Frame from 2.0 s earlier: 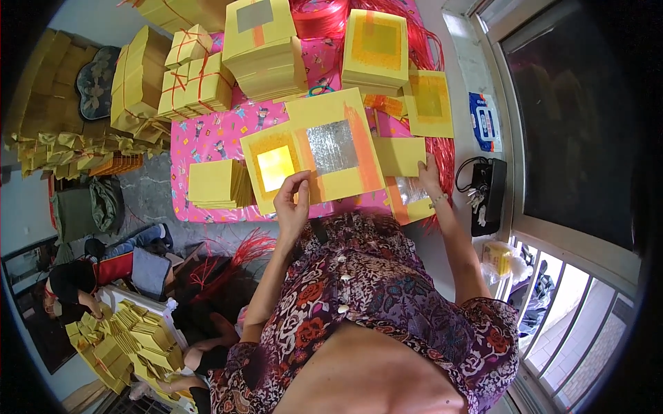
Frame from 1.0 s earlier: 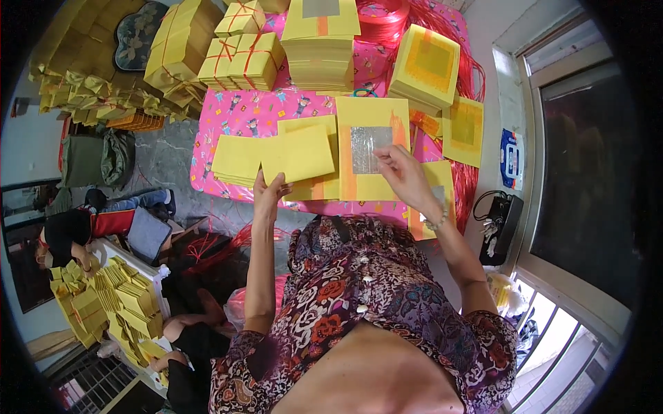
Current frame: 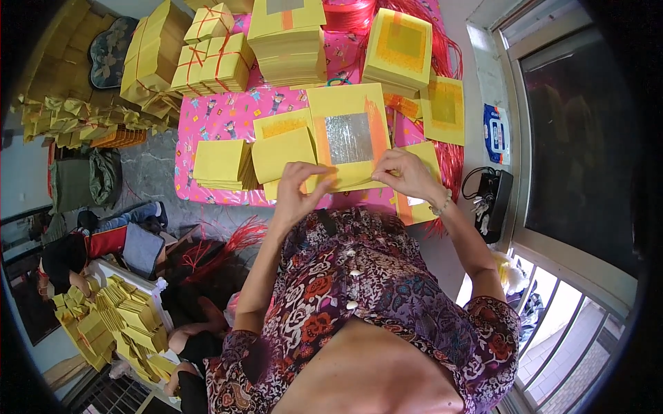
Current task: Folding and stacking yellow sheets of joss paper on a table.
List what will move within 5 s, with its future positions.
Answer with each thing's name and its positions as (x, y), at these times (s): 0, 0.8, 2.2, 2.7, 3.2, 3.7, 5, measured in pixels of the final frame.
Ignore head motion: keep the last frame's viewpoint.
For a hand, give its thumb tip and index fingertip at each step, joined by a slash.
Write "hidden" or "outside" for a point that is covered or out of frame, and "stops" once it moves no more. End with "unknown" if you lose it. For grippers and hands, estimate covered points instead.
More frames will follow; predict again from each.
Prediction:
yellow joss paper with silver foil: (349, 137) (348, 132) (346, 110) (347, 110) (347, 108) (347, 108) (278, 133)
left hand: (325, 179)/(321, 167) (334, 177)/(332, 162) (363, 157)/(358, 121) (366, 159)/(357, 121) (366, 162)/(357, 121) (350, 170)/(345, 129) (258, 157)/(251, 144)
right hand: (377, 178)/(380, 176) (375, 168)/(380, 164) (345, 92)/(344, 88) (346, 90)/(345, 86) (367, 134)/(374, 131) (367, 133)/(374, 132) (357, 136)/(352, 125)

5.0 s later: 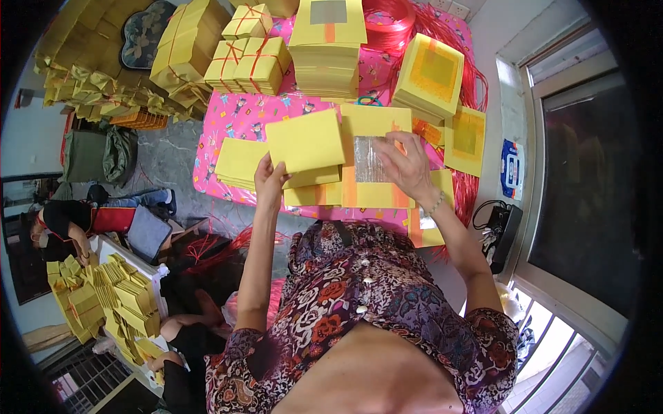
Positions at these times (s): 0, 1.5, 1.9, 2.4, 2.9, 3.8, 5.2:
yellow joss paper with silver foil: (306, 142) (306, 162) stops
yellow joss paper with silver foil: (374, 157) (377, 155) (378, 154) (377, 154) (378, 154) (377, 127) (375, 130)
left hand: (282, 162)/(276, 148) (365, 206)/(365, 193) (365, 204)/(365, 192) (365, 204)/(365, 190) (365, 208)/(367, 190) (390, 176)/(385, 139) (391, 181)/(382, 140)
right hand: (383, 156)/(380, 145) (395, 205)/(399, 200) (394, 198)/(397, 197) (393, 196)/(397, 196) (393, 195)/(397, 196) (386, 108)/(393, 107) (372, 114)/(374, 108)

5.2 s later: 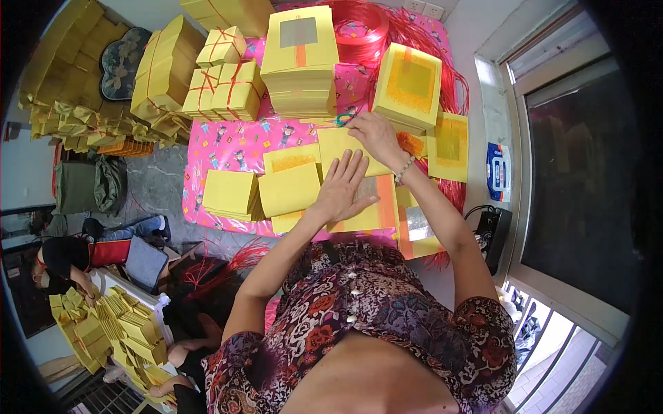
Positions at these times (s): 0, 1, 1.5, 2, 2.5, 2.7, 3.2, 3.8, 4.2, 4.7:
yellow joss paper with silver foil: (354, 151) (355, 150) (355, 150) (352, 144) (288, 175) (288, 187) stops
left hand: (375, 199)/(363, 158) (356, 213)/(352, 171) (353, 203)/(352, 169) (328, 153)/(315, 149) (266, 193)/(263, 184) (269, 204)/(266, 197) (272, 203)/(262, 194) (288, 202)/(276, 189) (347, 232)/(344, 207) (346, 230)/(346, 209)
right hand: (351, 133)/(352, 127) (369, 172)/(375, 170) (364, 177)/(372, 165) (366, 170)/(367, 158) (341, 185)/(338, 173) (348, 193)/(345, 186) (360, 199)/(358, 193) (381, 226)/(386, 213) (381, 228)/(383, 214) (364, 153)/(366, 127)

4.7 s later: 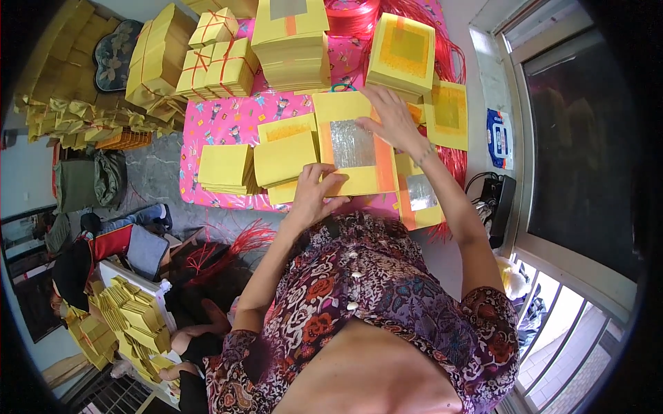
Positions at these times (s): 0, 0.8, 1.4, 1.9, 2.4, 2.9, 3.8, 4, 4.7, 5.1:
yellow joss paper with silver foil: (353, 143) (353, 142) (353, 142) (353, 140) (353, 138) (352, 137) (350, 112) stops
left hand: (345, 199)/(344, 177) (347, 194)/(317, 164) (348, 201)/(346, 172) (347, 186)/(340, 185) (347, 177)/(340, 181) (346, 177)/(341, 180) (369, 169)/(363, 132) (371, 169)/(363, 133) (374, 174)/(363, 135) (375, 176)/(361, 136)
right hand: (360, 119)/(361, 93) (399, 161)/(400, 145) (384, 183)/(387, 163) (377, 185)/(382, 181) (377, 180)/(382, 178) (375, 175)/(383, 172) (355, 94)/(358, 91) (351, 97)/(349, 93) (351, 99)/(349, 94) (371, 141)/(376, 138)

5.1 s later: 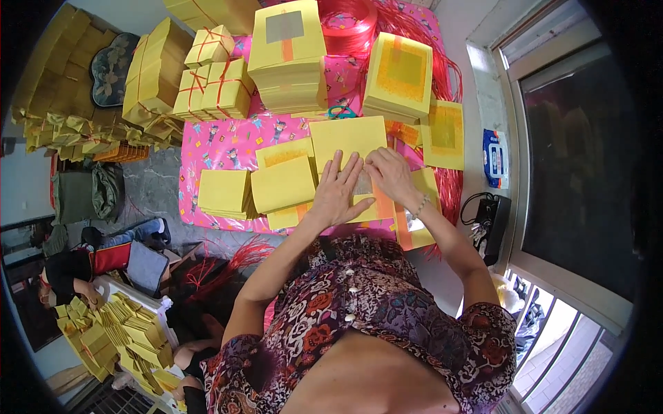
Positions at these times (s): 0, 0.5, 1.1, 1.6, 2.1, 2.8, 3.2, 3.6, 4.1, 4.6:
yellow joss paper with silver foil: (349, 143) (348, 144) (349, 143) (342, 135) (289, 171) (287, 180) stops
left hand: (371, 200)/(358, 160) (358, 205)/(349, 163) (338, 180)/(331, 154) (323, 149)/(305, 135) (266, 193)/(261, 180) (272, 196)/(261, 184) (272, 197)/(260, 188) (270, 199)/(249, 188) (326, 214)/(321, 201) (331, 213)/(333, 199)
right hand: (368, 166)/(373, 163) (366, 166)/(373, 163) (367, 168)/(366, 150) (366, 161)/(364, 147) (311, 192)/(307, 187) (309, 195)/(308, 193) (359, 191)/(356, 184) (380, 216)/(380, 202) (378, 205)/(380, 203) (376, 202)/(379, 200)

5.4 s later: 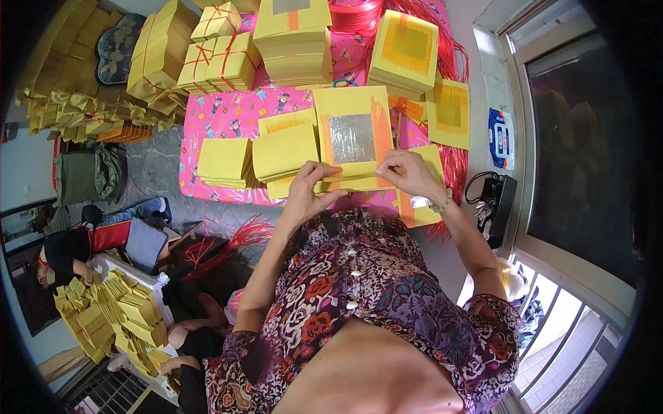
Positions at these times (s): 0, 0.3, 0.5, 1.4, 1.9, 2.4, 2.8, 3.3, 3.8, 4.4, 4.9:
yellow joss paper with silver foil: (352, 136) (351, 123) (353, 113) (352, 108) (353, 111) (350, 108) (354, 109) (353, 110) (350, 111) (304, 111) (282, 152)
left hand: (340, 188)/(335, 170) (332, 166)/(323, 146) (354, 169)/(356, 141) (364, 159)/(365, 126) (365, 162)/(364, 129) (369, 167)/(364, 127) (371, 170)/(363, 128) (357, 177)/(352, 137) (329, 131)/(324, 122) (291, 130)/(282, 117) (273, 165)/(266, 156)
right hand: (380, 173)/(383, 173) (380, 140)/(385, 140) (373, 106)/(377, 106) (351, 98)/(349, 91) (350, 101)/(350, 94) (365, 118)/(367, 111) (368, 138)/(374, 136) (369, 138)/(374, 135) (369, 141)/(366, 125) (339, 140)/(332, 123) (312, 167)/(307, 162)

